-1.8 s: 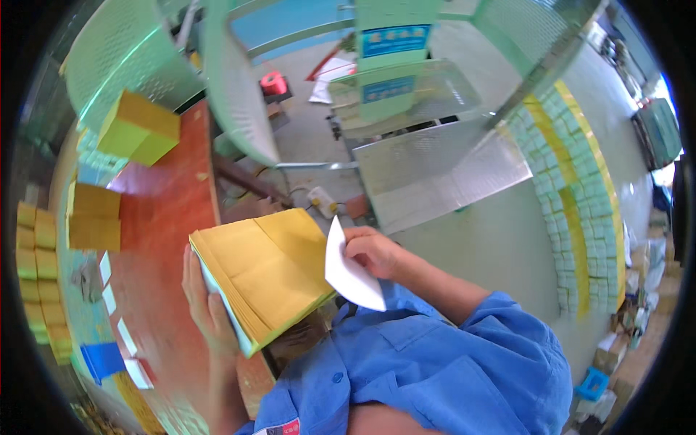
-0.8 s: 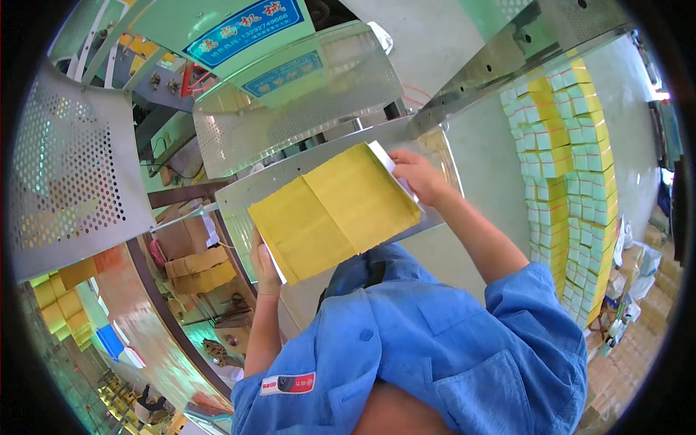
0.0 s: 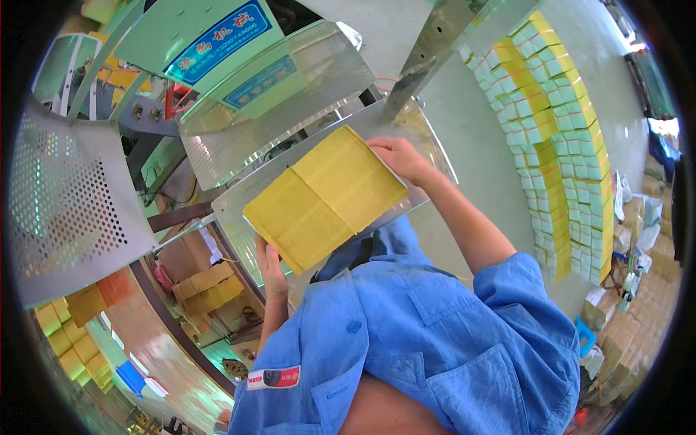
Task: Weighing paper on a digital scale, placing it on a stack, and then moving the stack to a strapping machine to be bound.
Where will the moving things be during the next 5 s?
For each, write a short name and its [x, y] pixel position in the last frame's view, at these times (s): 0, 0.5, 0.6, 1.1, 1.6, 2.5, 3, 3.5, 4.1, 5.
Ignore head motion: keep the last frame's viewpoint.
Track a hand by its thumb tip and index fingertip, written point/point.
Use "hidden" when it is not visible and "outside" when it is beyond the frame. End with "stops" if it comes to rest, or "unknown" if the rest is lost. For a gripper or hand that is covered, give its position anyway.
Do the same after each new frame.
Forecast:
yellow paper stack: [324, 199] [322, 200] [324, 199] [323, 201] [323, 202] [334, 152] [327, 145] [329, 146] [325, 154] [329, 175]
left hand: [269, 245]/[268, 223] [267, 248]/[268, 230] [267, 247]/[268, 229] [266, 248]/[268, 230] [257, 247]/[267, 230] [309, 207]/[305, 196] [292, 189]/[296, 172] [301, 193]/[303, 182] [272, 205]/[269, 195] [254, 207]/[273, 199]
right hand: [372, 151]/[364, 149] [377, 152]/[362, 150] [378, 151]/[365, 151] [379, 159]/[369, 156] [376, 162]/[365, 155] [398, 132]/[390, 116] [353, 164]/[334, 111] [367, 167]/[346, 131] [388, 150]/[386, 122] [398, 146]/[394, 149]

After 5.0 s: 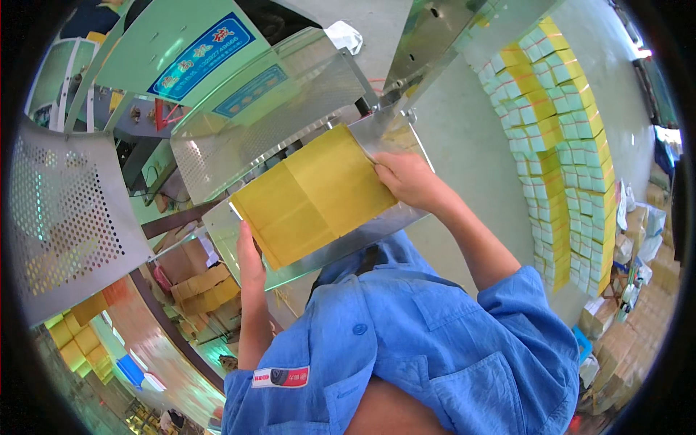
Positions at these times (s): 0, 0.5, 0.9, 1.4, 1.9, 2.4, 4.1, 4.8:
yellow paper stack: [312, 196] [313, 195] [311, 199] [314, 197] [314, 196] [298, 145] [292, 187] [303, 210]
left hand: [240, 224]/[260, 215] [242, 221]/[262, 209] [244, 226]/[261, 210] [245, 221]/[264, 205] [253, 223]/[269, 204] [245, 168]/[254, 154] [236, 217]/[254, 200] [235, 226]/[256, 220]
right hand: [382, 169]/[379, 171] [385, 166]/[377, 164] [379, 172]/[370, 164] [383, 162]/[370, 159] [375, 152]/[361, 143] [352, 102]/[340, 98] [350, 149]/[332, 152] [353, 160]/[347, 170]

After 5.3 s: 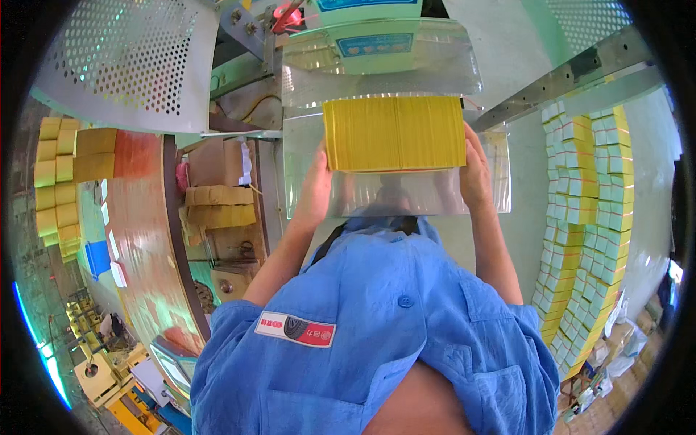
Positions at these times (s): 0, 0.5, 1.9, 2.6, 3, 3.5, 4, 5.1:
yellow paper stack: [394, 134] [412, 138] [509, 224] [580, 270] [583, 260] [577, 242] [576, 246] hidden
left hand: [322, 153]/[339, 134] [371, 129]/[362, 89] [462, 205]/[459, 187] [588, 238]/[584, 245] [583, 237]/[580, 244] [574, 230]/[572, 235] [566, 241]/[554, 235] [498, 330]/[494, 325]
right hand: [468, 142]/[458, 122] [477, 149]/[468, 133] [542, 257]/[537, 237] [590, 291]/[580, 282] [598, 266]/[588, 264] [588, 237]/[581, 239] [584, 258]/[585, 256] [588, 228]/[587, 225]

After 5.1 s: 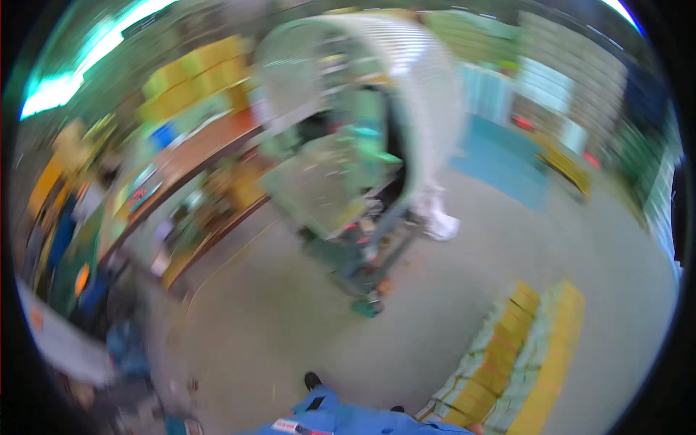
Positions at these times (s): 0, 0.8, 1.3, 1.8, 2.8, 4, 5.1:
white paper sheet: hidden [143, 172] [143, 172] [143, 172] [143, 173] [179, 163] [166, 145]
white paper sheet: hidden hidden hidden hidden hidden [145, 175] [166, 153]
left hand: [272, 378]/[277, 381] [195, 350]/[202, 355] [157, 227]/[158, 228] [148, 187]/[147, 181] [141, 185]/[139, 190] [148, 181]/[147, 179] [158, 152]/[158, 150]
right hand: [468, 424]/[471, 422] [286, 316]/[288, 318] [272, 237]/[273, 240] [216, 219]/[218, 223] [154, 164]/[151, 161] [188, 167]/[187, 168] [175, 156]/[175, 154]

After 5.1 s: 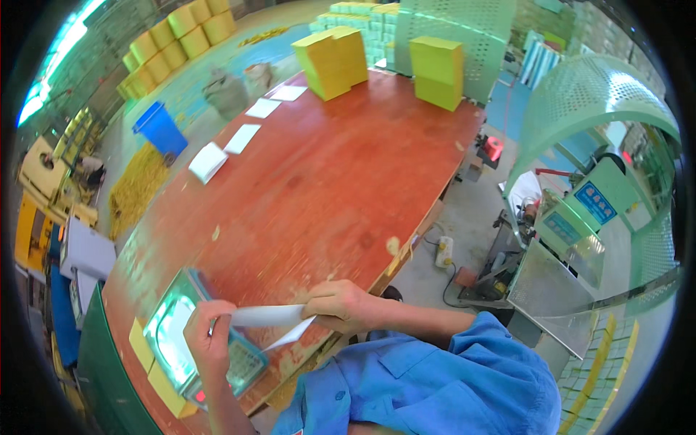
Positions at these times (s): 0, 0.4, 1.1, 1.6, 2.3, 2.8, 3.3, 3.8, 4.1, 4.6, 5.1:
yellow paper stack: [437, 72] [437, 72] [437, 72] [437, 72] [437, 72] [437, 88] [436, 136] [422, 209] [409, 211] [405, 215] [542, 296]
white paper sheet: [291, 333] [378, 189] [398, 129] [401, 126] [461, 98] [461, 97] [458, 164] [464, 226] [446, 218] [466, 237] [581, 317]
white paper sheet: [264, 315] [332, 191] [429, 44] [431, 49] [441, 47] [446, 60] [441, 105] [434, 171] [422, 166] [381, 166] [482, 243]
left hand: [227, 316]/[226, 310] [323, 195]/[324, 189] [415, 39]/[402, 32] [419, 45]/[413, 39] [430, 32]/[427, 29] [437, 54]/[433, 57] [434, 100]/[437, 90] [430, 169]/[436, 137] [415, 171]/[410, 155] [374, 196]/[376, 180] [537, 287]/[532, 276]
right hand: [315, 323]/[312, 318] [389, 198]/[388, 192] [403, 143]/[400, 146] [405, 140]/[403, 144] [466, 110]/[466, 104] [464, 104]/[462, 100] [467, 176]/[461, 168] [445, 228]/[432, 220] [444, 233]/[432, 223] [468, 244]/[459, 235] [578, 325]/[573, 318]

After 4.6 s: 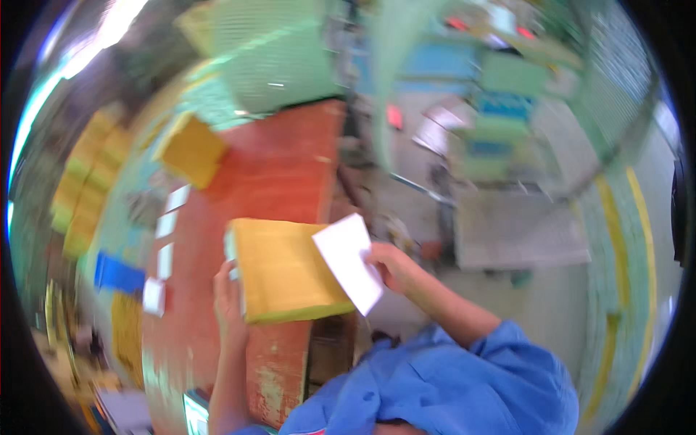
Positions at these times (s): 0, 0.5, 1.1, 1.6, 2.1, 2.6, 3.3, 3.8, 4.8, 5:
yellow paper stack: [288, 270] [500, 235] [524, 233] [525, 231] [524, 229] [528, 228] [528, 227] [521, 232] [550, 185] [551, 189]
white paper sheet: [348, 261] [546, 236] [559, 228] [557, 226] [554, 223] [559, 213] hidden hidden hidden hidden
white paper sheet: [232, 252] [378, 250] [489, 239] [492, 244] [493, 239] [494, 240] [496, 244] [485, 248] hidden hidden
left hand: [239, 283]/[237, 264] [481, 240]/[471, 229] [495, 234]/[490, 227] [495, 222]/[489, 217] [495, 220]/[492, 216] [495, 221]/[493, 218] [499, 223]/[494, 219] [490, 221]/[490, 225] [515, 205]/[513, 199] [519, 199]/[519, 197]
right hand: [363, 259]/[352, 254] [558, 238]/[549, 232] [563, 228]/[553, 228] [557, 226]/[555, 221] [559, 228]/[554, 223] [565, 218]/[555, 221] [564, 216]/[555, 218] [557, 226]/[550, 226] [581, 176]/[580, 154] [556, 185]/[553, 157]

